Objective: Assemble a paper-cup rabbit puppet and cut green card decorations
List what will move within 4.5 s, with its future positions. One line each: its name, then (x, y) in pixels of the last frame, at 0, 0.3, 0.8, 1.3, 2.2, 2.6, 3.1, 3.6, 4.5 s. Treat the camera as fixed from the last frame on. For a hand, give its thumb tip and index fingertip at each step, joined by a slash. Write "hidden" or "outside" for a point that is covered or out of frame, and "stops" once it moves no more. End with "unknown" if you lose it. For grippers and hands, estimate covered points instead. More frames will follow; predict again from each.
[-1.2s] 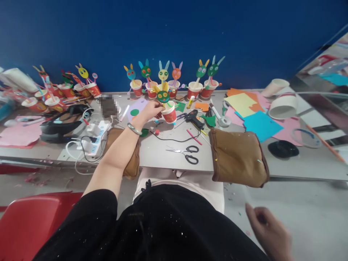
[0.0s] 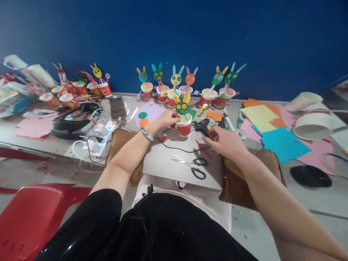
red paper-cup rabbit puppet with green face and yellow ears: (184, 122) (185, 126) (188, 129) (190, 126) (192, 126) (193, 127) (192, 126) (193, 127) (190, 118)
left hand: (178, 121)/(177, 121) (180, 123)/(179, 124) (184, 125)/(183, 128) (184, 120)/(188, 121) (183, 123)/(183, 126) (186, 126)/(184, 130) (183, 126)/(183, 128) (187, 125)/(184, 129) (181, 117)/(181, 118)
right hand: (203, 138)/(208, 138) (185, 120)/(189, 114) (185, 123)/(185, 121) (187, 119)/(188, 116) (186, 122)/(190, 121) stops

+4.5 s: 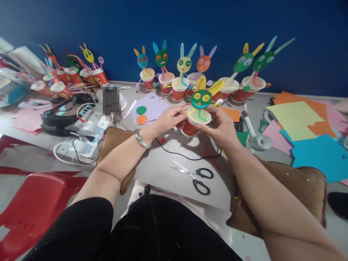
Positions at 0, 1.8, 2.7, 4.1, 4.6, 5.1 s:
red paper-cup rabbit puppet with green face and yellow ears: (197, 118) (193, 117) (197, 114) (202, 113) (200, 115) (201, 118)
right hand: (192, 125)/(199, 110) (202, 113)/(205, 117) (205, 112)/(208, 113) (216, 108)/(217, 112) (213, 109)/(215, 110) (212, 109)/(213, 111)

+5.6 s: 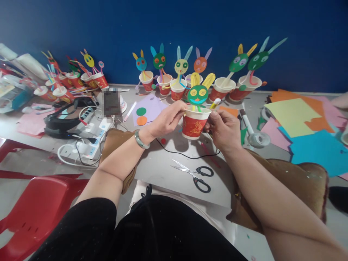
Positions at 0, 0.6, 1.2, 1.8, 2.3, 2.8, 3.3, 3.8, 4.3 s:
red paper-cup rabbit puppet with green face and yellow ears: (196, 116) (196, 120) (197, 124) (197, 116) (192, 118) (192, 118) (193, 119) stops
left hand: (185, 113)/(184, 116) (186, 114)/(179, 116) (187, 115)/(180, 117) (182, 109)/(180, 106) (185, 111)/(182, 113) (184, 110)/(178, 112) (185, 108)/(175, 111) stops
right hand: (209, 109)/(206, 116) (208, 123)/(208, 113) (207, 126)/(205, 126) (208, 124)/(207, 124) (198, 128)/(201, 128) (199, 128)/(201, 128) (203, 128)/(203, 126) (200, 130)/(202, 127) (200, 128)/(200, 125)

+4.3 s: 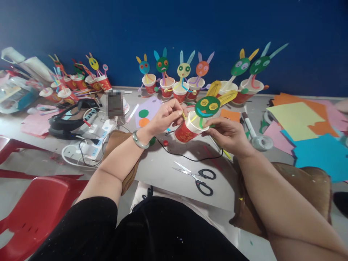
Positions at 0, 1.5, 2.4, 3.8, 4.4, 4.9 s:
red paper-cup rabbit puppet with green face and yellow ears: (194, 124) (188, 129) (189, 130) (189, 127) (190, 125) (193, 131)
left hand: (186, 110)/(177, 112) (187, 125)/(182, 130) (188, 124)/(180, 127) (184, 123)/(184, 126) (184, 122)/(183, 125) (185, 127)/(187, 129)
right hand: (203, 131)/(203, 128) (198, 133)/(195, 135) (199, 131)/(196, 130) (195, 125)/(199, 127) (197, 124)/(202, 120) (195, 125)/(197, 124)

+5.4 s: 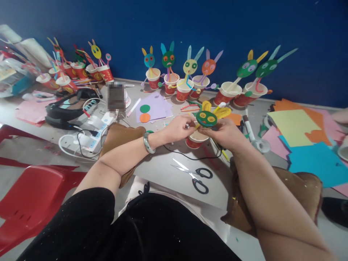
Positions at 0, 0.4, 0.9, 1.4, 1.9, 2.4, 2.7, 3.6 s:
left hand: (193, 129)/(194, 130) (190, 129)/(194, 130) (190, 128)/(190, 130) (189, 126)/(197, 117) (191, 128)/(190, 127) (189, 128)/(196, 126) (188, 127)/(194, 127) (201, 141)/(205, 121)
right hand: (194, 129)/(197, 130) (194, 128)/(198, 129) (196, 128)/(197, 129) (201, 125)/(202, 126) (201, 124)/(202, 124) (200, 124)/(201, 124) (198, 126)/(200, 125) (193, 128)/(196, 126)

